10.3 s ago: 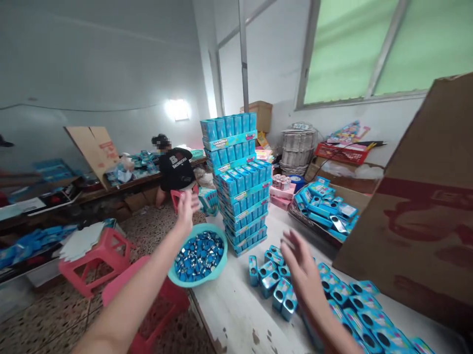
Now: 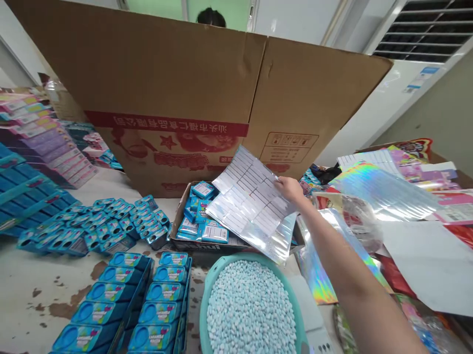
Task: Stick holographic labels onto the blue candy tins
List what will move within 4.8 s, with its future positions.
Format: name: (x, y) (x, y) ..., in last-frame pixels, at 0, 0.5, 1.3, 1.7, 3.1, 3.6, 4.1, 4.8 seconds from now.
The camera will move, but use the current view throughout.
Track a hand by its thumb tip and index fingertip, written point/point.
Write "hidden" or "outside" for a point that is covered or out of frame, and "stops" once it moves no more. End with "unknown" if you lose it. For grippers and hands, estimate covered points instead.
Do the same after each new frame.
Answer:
holographic label sheet: (251, 189) (193, 208) (69, 300) outside outside outside outside outside
stacked trays of blue candy tins: (103, 305) (103, 305) (103, 305) hidden hidden (109, 315) (114, 307) (107, 298)
right hand: (275, 183)/(274, 188) (239, 200)/(240, 207) (142, 316)/(214, 247) outside/(106, 277) outside/(132, 341) unknown

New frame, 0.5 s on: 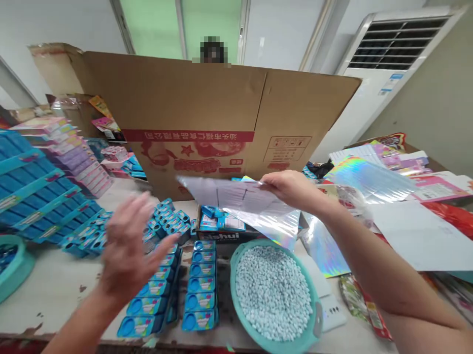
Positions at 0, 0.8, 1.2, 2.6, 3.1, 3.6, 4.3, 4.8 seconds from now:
holographic label sheet: (229, 195) (168, 253) (77, 307) outside outside outside outside outside
stacked trays of blue candy tins: (152, 295) (152, 295) hidden hidden (159, 293) (160, 288) (154, 280) (154, 280)
left hand: (206, 228)/(198, 193) (119, 250)/(134, 239) outside unknown
right hand: (262, 186)/(262, 192) (228, 245)/(251, 217) (132, 292)/(181, 242) outside/(177, 315) unknown

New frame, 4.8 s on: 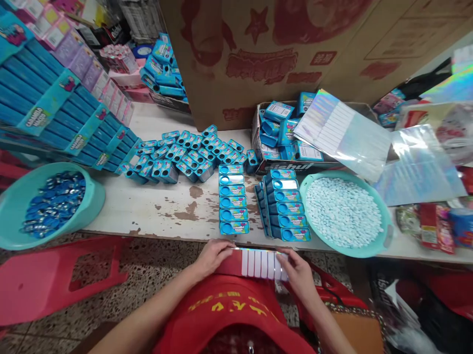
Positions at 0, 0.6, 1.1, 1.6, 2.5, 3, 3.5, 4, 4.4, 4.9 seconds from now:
holographic label sheet: (251, 264) (241, 252) (252, 245) (254, 245) (252, 243) (260, 243) (259, 245) (250, 250) (231, 250) (231, 250)
stacked trays of blue candy tins: (284, 206) (284, 206) (284, 206) (284, 206) (290, 197) stops
small holographic label: hidden hidden hidden hidden hidden hidden hidden hidden (242, 254) (226, 232)
left hand: (232, 249)/(236, 249) (238, 248)/(239, 251) (237, 238)/(235, 241) unknown
right hand: (278, 254)/(275, 251) (247, 247)/(246, 252) (248, 250)/(238, 238) (248, 252)/(241, 243) (283, 225)/(292, 222) (246, 249)/(243, 237) (246, 251)/(243, 250) (262, 256)/(261, 263) (250, 249)/(250, 252) (236, 230)/(237, 234)

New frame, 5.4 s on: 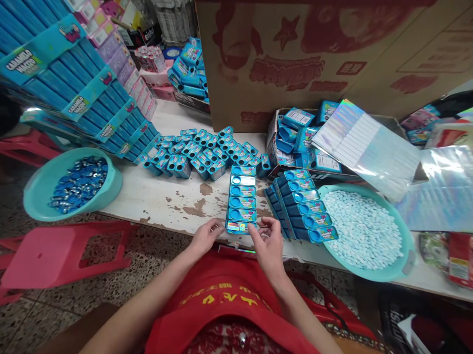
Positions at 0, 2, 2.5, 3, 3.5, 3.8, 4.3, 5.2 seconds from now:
holographic label sheet: (237, 249) (258, 248) (255, 245) (250, 245) (240, 245) stops
small holographic label: hidden hidden (239, 258) (241, 260) (243, 242) (239, 224) (237, 215) (236, 210)
left hand: (223, 225)/(222, 229) (236, 237)/(237, 242) (233, 238)/(234, 241) unknown
right hand: (249, 223)/(259, 219) (241, 257)/(239, 255) (249, 255)/(245, 249) (243, 258)/(240, 261) (254, 245)/(254, 248) (247, 223)/(246, 224) (243, 217)/(246, 219) (246, 210)/(257, 209)

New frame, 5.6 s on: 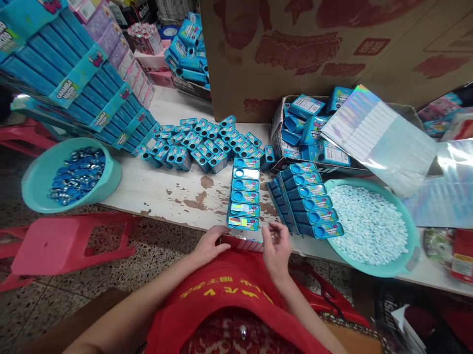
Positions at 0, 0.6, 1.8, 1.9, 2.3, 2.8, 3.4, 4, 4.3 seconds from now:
holographic label sheet: (242, 243) (260, 242) (245, 243) (245, 243) (245, 243) (245, 243) (258, 242) (252, 240) (242, 245)
left hand: (227, 240)/(229, 232) (233, 229)/(234, 235) (233, 207)/(236, 206) (230, 197)/(233, 193) (227, 196)/(230, 191) (221, 227)/(226, 221) (226, 229)/(226, 236) (218, 221)/(222, 224) (233, 236)/(232, 239)
right hand: (263, 226)/(266, 223) (241, 242)/(234, 231) (248, 206)/(249, 209) (246, 198)/(248, 201) (249, 193)/(258, 192) (268, 204)/(270, 202) (233, 243)/(228, 232) (238, 254)/(240, 259) (245, 235)/(250, 240)

